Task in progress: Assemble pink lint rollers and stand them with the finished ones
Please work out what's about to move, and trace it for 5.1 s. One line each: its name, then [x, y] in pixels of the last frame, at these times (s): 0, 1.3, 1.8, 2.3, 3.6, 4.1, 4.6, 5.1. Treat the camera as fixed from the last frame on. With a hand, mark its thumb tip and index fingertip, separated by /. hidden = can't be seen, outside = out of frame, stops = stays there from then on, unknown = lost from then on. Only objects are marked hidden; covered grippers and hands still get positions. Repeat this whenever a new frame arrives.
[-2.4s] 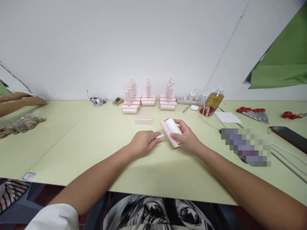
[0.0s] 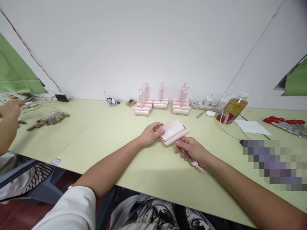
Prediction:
pink lint roller: [176, 135] [169, 124] [170, 124] [169, 123] [171, 123] [170, 124] [169, 125] [169, 128]
translucent roller cover: [171, 128] [167, 119] [168, 118] [168, 118] [170, 117] [169, 117] [167, 119] [168, 123]
left hand: [166, 131]/[165, 127] [165, 129]/[159, 117] [163, 128]/[161, 118] [157, 120]/[157, 118] [160, 123]/[160, 123] [158, 124]/[159, 122] [156, 126]/[158, 122] [167, 136]/[166, 119]
right hand: [174, 142]/[177, 146] [175, 138]/[173, 138] [177, 139]/[174, 138] [178, 139]/[173, 137] [176, 140]/[172, 138] [176, 141]/[171, 137] [175, 141]/[171, 138] [176, 143]/[171, 142]

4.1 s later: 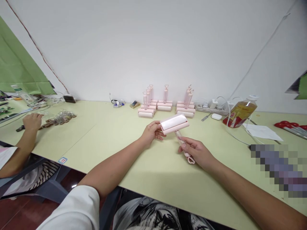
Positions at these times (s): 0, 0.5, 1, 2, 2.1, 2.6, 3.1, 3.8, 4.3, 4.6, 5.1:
pink lint roller: [175, 127] [174, 128] [174, 131] [183, 126] [185, 125] [187, 116] stops
translucent roller cover: [173, 119] [171, 121] [172, 125] [182, 130] [184, 128] [186, 118] stops
pink lint roller frame: [165, 105] [165, 105] [165, 105] [165, 105] [165, 105] [165, 105] [169, 109] [176, 115] [181, 134] [180, 132] [175, 129]
translucent roller cover: [164, 109] [164, 109] [164, 109] [164, 109] [164, 109] [164, 109] [169, 112] [178, 119] [188, 134] [188, 133] [190, 131]
clear handle tube: [166, 96] [166, 96] [166, 96] [166, 96] [166, 96] [166, 96] [165, 99] [165, 105] [166, 130] [165, 129] [161, 126]
pink handle cap with loop: hidden hidden hidden hidden hidden hidden hidden [159, 99] [153, 126] [150, 127] [148, 125]
left hand: [162, 127]/[163, 125] [159, 128]/[162, 124] [171, 138]/[170, 122] [178, 127]/[175, 122] [181, 123]/[177, 123] [181, 114]/[180, 114] [163, 102]/[160, 98] [174, 111]/[170, 114] [183, 135]/[183, 134] [181, 133]/[182, 133] [177, 130]/[179, 130]
right hand: [180, 144]/[175, 139] [179, 144]/[175, 141] [180, 146]/[176, 145] [180, 142]/[178, 143] [179, 143]/[177, 143] [178, 146]/[176, 145] [178, 146]/[176, 146] [181, 140]/[181, 134] [183, 138]/[180, 133] [185, 137]/[182, 132] [188, 135]/[183, 130]

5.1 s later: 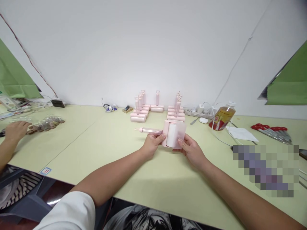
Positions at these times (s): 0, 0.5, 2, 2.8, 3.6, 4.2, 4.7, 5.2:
pink lint roller frame: [166, 133] [158, 128] [175, 155] [172, 149] [172, 155] stops
white adhesive roll: [172, 135] [164, 128] [175, 146] [173, 142] [175, 140] [172, 140] stops
clear handle tube: [153, 131] [145, 128] [169, 169] [170, 165] [170, 169] stops
pink handle cap with loop: [140, 130] [134, 128] [163, 184] [167, 182] [168, 185] stops
left hand: [167, 134]/[169, 134] [159, 128]/[159, 129] [170, 144]/[166, 141] [167, 140]/[162, 138] [168, 139]/[164, 135] [164, 135]/[160, 137] stops
right hand: [178, 138]/[174, 134] [183, 139]/[184, 132] [175, 148]/[171, 147] [174, 140]/[169, 138] [175, 143]/[173, 136] [180, 141]/[176, 135] [179, 141]/[177, 138] [180, 145]/[176, 139]

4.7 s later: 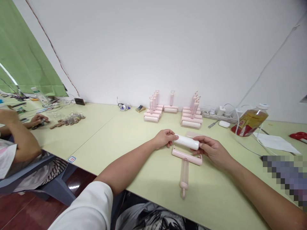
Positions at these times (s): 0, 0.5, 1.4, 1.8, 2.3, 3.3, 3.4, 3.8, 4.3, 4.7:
pink lint roller frame: [187, 157] [187, 157] [187, 157] [187, 157] [187, 157] [195, 159] stops
white adhesive roll: [187, 142] [187, 143] [185, 143] [186, 142] [199, 133] [220, 139] [219, 138] [215, 135] [213, 132] [213, 132]
left hand: [179, 138]/[175, 137] [181, 136]/[172, 137] [178, 138]/[175, 139] [173, 141]/[177, 137] [174, 142]/[177, 137] [198, 167]/[198, 159] [198, 167]/[195, 158] [200, 164]/[194, 155] [199, 163]/[194, 155] [198, 161]/[198, 151]
right hand: [195, 144]/[193, 140] [196, 148]/[191, 141] [193, 146]/[188, 142] [195, 145]/[189, 143] [207, 138]/[201, 136] [222, 130]/[220, 134] [222, 128]/[221, 136] [216, 129]/[215, 137] [209, 140]/[211, 136] [217, 137]/[220, 135]

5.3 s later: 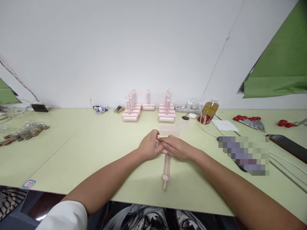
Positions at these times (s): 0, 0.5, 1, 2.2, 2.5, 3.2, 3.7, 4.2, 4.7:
pink lint roller frame: [166, 151] [171, 150] [172, 151] [161, 149] [161, 146] [158, 138] [156, 133] [168, 133] [174, 136]
clear handle tube: [167, 165] [171, 164] [173, 165] [168, 150] [168, 147] [166, 141] [165, 149] [163, 157] [162, 160]
pink handle cap with loop: [166, 181] [171, 180] [177, 181] hidden hidden hidden hidden hidden hidden
left hand: [163, 144]/[160, 136] [165, 148]/[165, 145] [168, 152]/[165, 151] [165, 148]/[167, 147] [165, 147]/[166, 145] [162, 138]/[162, 137] [154, 136]/[153, 133] [162, 134]/[160, 135] [168, 140]/[165, 138]
right hand: [164, 144]/[157, 143] [166, 142]/[164, 145] [169, 139]/[168, 142] [168, 151]/[172, 154] [168, 148]/[169, 153] [168, 143]/[174, 149] [171, 143]/[173, 143] [167, 162]/[171, 163] [166, 165]/[169, 165]

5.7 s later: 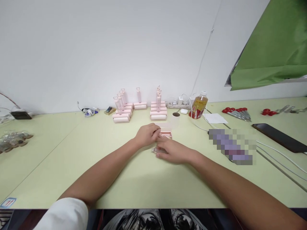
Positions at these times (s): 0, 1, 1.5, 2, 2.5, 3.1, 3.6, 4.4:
clear handle tube: [156, 150] hidden hidden hidden [145, 134] [143, 131] [148, 131] [160, 137]
pink handle cap with loop: hidden [157, 142] [165, 134] [176, 124] [176, 133] [175, 133] [174, 133] hidden
left hand: [158, 130]/[159, 133] [158, 146]/[156, 143] [147, 132]/[145, 131] [146, 133]/[149, 124] [145, 130]/[138, 120] [146, 132]/[142, 123] [149, 136]/[147, 127] [159, 145]/[160, 137]
right hand: [158, 154]/[160, 154] [155, 141]/[160, 151] [165, 130]/[163, 142] [174, 124]/[176, 127] [177, 134]/[179, 135] [175, 135]/[177, 136] [176, 137]/[177, 137] [160, 139]/[162, 140]

